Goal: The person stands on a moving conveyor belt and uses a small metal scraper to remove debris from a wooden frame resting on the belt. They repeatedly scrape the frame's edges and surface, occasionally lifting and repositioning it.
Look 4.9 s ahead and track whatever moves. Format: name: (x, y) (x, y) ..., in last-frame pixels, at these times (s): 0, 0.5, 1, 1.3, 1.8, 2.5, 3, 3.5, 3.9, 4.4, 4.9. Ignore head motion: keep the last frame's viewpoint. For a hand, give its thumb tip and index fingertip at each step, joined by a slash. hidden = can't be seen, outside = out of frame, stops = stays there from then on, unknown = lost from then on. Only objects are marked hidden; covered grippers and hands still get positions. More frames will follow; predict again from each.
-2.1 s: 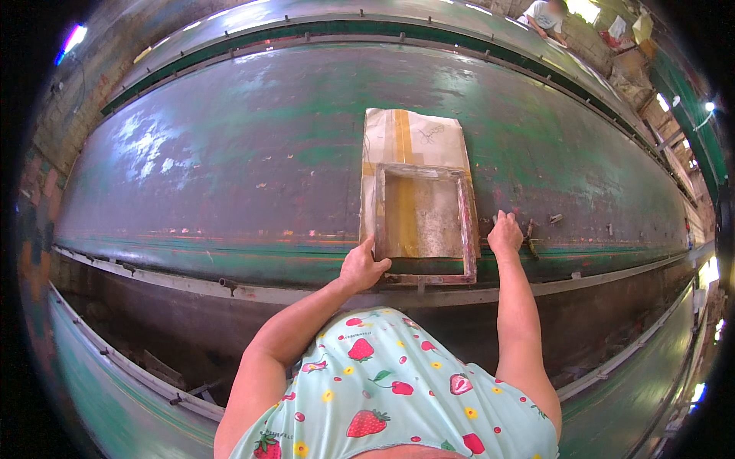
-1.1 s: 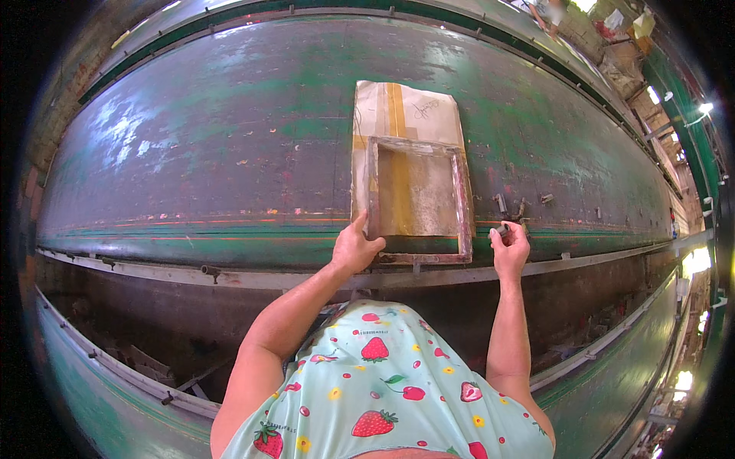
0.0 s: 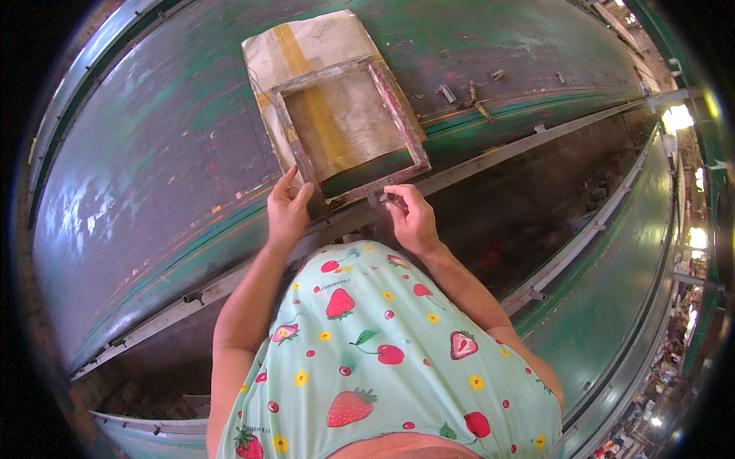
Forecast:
metal T-handle wrench: (475, 101) (475, 101) (475, 101) (475, 101) (475, 101) (475, 101) (471, 99) (465, 151) (398, 225) (391, 231) (402, 235)
left hand: (311, 186)/(297, 169) (360, 213)/(374, 170) (380, 199)/(385, 193) (383, 199)/(384, 194) (368, 212)/(385, 189) (357, 216)/(371, 198) (368, 208)/(375, 198) (360, 208)/(374, 196) (366, 204)/(374, 195) stops
right hand: (390, 204)/(388, 188) (391, 205)/(387, 187) (387, 210)/(394, 207) (389, 210)/(395, 208) (424, 173)/(428, 172) (615, 277)/(611, 271) (481, 110)/(474, 93) (455, 156)/(458, 142) (400, 236)/(400, 224) (385, 232)/(392, 230) (390, 227)/(382, 236)

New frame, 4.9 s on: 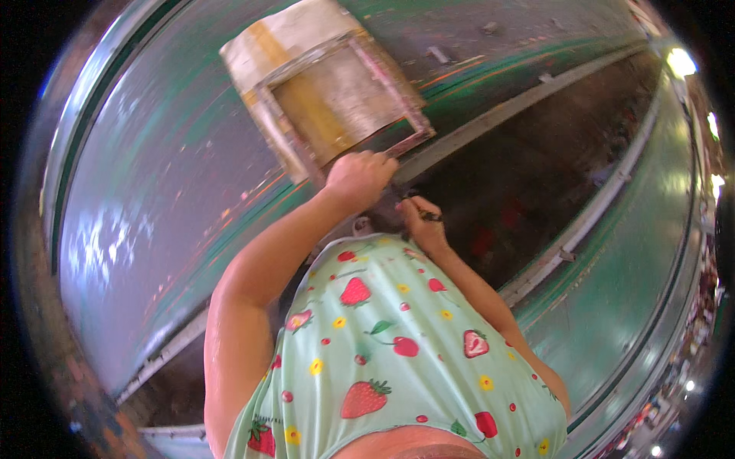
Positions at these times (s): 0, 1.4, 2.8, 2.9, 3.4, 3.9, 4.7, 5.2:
wooden screen frame: (343, 104) (342, 104) (343, 108) (343, 108) (343, 110) (339, 110) (333, 120) (343, 87)
taped cardboard sheet: (316, 80) (316, 80) (316, 76) (316, 77) (315, 78) (314, 75) (310, 79) (324, 48)
metal T-handle wrench: (418, 208) (410, 204) (498, 191) (496, 185) (446, 179) (480, 137) (444, 77) (449, 50)
small metal stopper: (438, 55) (438, 55) (438, 55) (438, 55) (438, 55) (438, 55) (438, 50) (448, 30)
left hand: (378, 184)/(386, 170) (377, 183)/(386, 169) (323, 164)/(283, 146) (324, 166)/(288, 149) (323, 168)/(290, 154) (307, 169)/(294, 161) (299, 181)/(285, 173) (297, 160)/(291, 146)
right hand: (404, 201)/(397, 211) (402, 201)/(407, 206) (485, 180)/(484, 192) (484, 170)/(482, 182) (427, 172)/(427, 178) (471, 133)/(473, 108) (434, 76)/(430, 61) (450, 47)/(449, 44)

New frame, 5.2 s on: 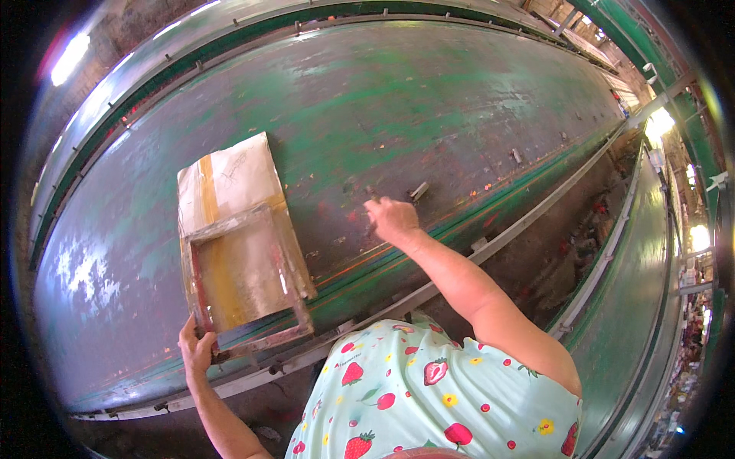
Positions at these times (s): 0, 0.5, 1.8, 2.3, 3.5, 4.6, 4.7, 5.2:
wooden screen frame: (247, 281) (374, 210) (420, 208) (419, 205) (430, 212) (427, 203) stops
taped cardboard sheet: (239, 229) (348, 174) (391, 168) stops
metal T-handle wrench: (372, 218) (458, 175) (512, 172) stops
small metal stopper: (372, 196) (458, 161) (485, 166) (494, 224) (463, 268) hidden hidden hidden
left hand: (213, 334)/(211, 319) (349, 268)/(326, 248) (399, 262)/(368, 242) (400, 258)/(368, 236) (390, 264)/(392, 233) (438, 275)/(458, 258) (440, 271)/(454, 260) (434, 276)/(447, 263)
right hand: (374, 215)/(374, 210) (455, 176)/(452, 169) (487, 172)/(491, 167) (494, 229)/(492, 218) (457, 271)/(461, 259) (497, 227)/(500, 221) (502, 210)/(505, 203) (502, 186)/(499, 172)

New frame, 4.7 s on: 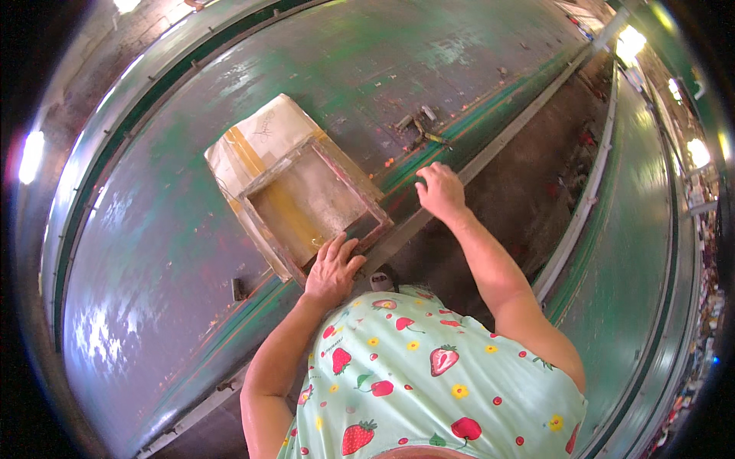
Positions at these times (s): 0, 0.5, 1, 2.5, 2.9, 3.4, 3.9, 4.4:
metal T-handle wrench: (425, 135) (423, 137) (405, 237) (387, 283) (384, 282) (374, 283) (385, 286) (377, 281)
right hand: (419, 184)/(421, 173) (423, 153)/(417, 137) (405, 239)/(404, 225) (380, 279)/(380, 283) (385, 287)/(387, 275) (377, 285)/(381, 280) (372, 282)/(376, 281) (375, 277)/(373, 284)

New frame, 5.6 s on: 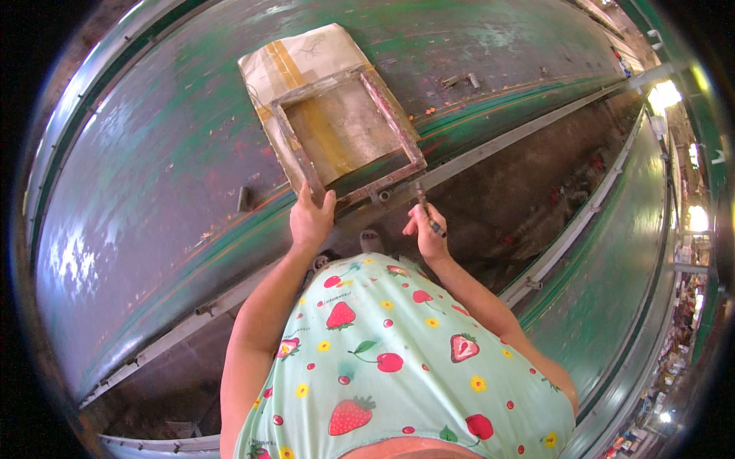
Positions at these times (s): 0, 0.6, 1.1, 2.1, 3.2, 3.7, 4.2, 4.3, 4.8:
wooden screen frame: (348, 135) (348, 136) (351, 131) (342, 140) (482, 80) stops
taped cardboard sheet: (322, 104) (324, 103) (322, 100) (314, 103) (443, 57) (445, 59) stops
metal T-handle wrench: (427, 211) (437, 209) (506, 168) (458, 103) (533, 72) (539, 79) stops
small metal stopper: (473, 80) (473, 80) (473, 80) (473, 80) (473, 80) (539, 77) (544, 84) (546, 90) (532, 122)
left hand: (332, 193)/(303, 182) (331, 196)/(305, 185) (295, 192)/(288, 193) (280, 206)/(272, 205) (454, 117)/(439, 107) (456, 122)/(431, 110) (459, 124)/(432, 113) (460, 123)/(434, 111) (458, 115)/(438, 106)
right hand: (414, 205)/(410, 214) (425, 201)/(424, 208) (488, 160)/(487, 159) (447, 109)/(441, 99) (526, 76)/(525, 70) (519, 85)/(523, 81) (526, 93)/(524, 91) (527, 100)/(525, 96) (520, 135)/(521, 124)

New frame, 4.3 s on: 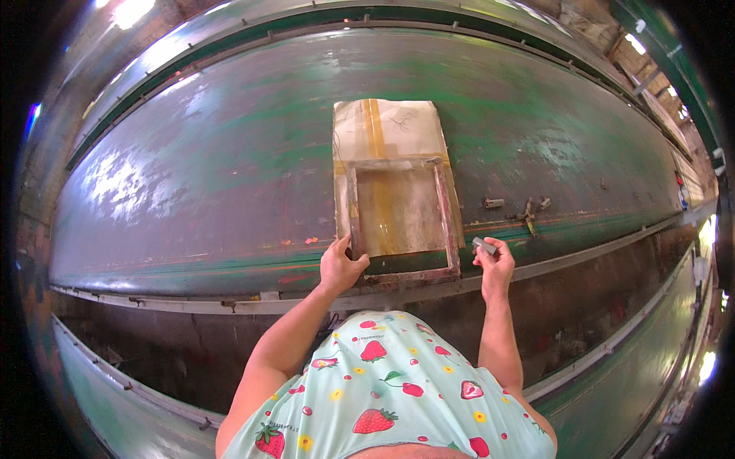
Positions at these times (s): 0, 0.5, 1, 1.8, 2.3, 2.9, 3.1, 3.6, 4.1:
metal T-handle wrench: (528, 216) (528, 216) (528, 216) (528, 216) (528, 216) (528, 216) (526, 220) (469, 302) (410, 318)
small metal stopper: (485, 246) (426, 290) (409, 293) hidden hidden hidden hidden hidden hidden
left hand: (365, 257)/(346, 234) (362, 248)/(354, 230) (334, 251)/(338, 240) (416, 293)/(425, 282) (411, 294)/(411, 284) (393, 290)/(403, 286) (390, 291)/(402, 286) (392, 287)/(408, 281) (395, 284)/(412, 279)
right hand: (480, 247)/(483, 239) (431, 293)/(437, 281) (421, 295)/(420, 281) (418, 294)/(420, 298) (443, 291)/(451, 291) (516, 232)/(522, 214) (509, 234)/(512, 222) (462, 298)/(467, 289) (411, 324)/(414, 311)

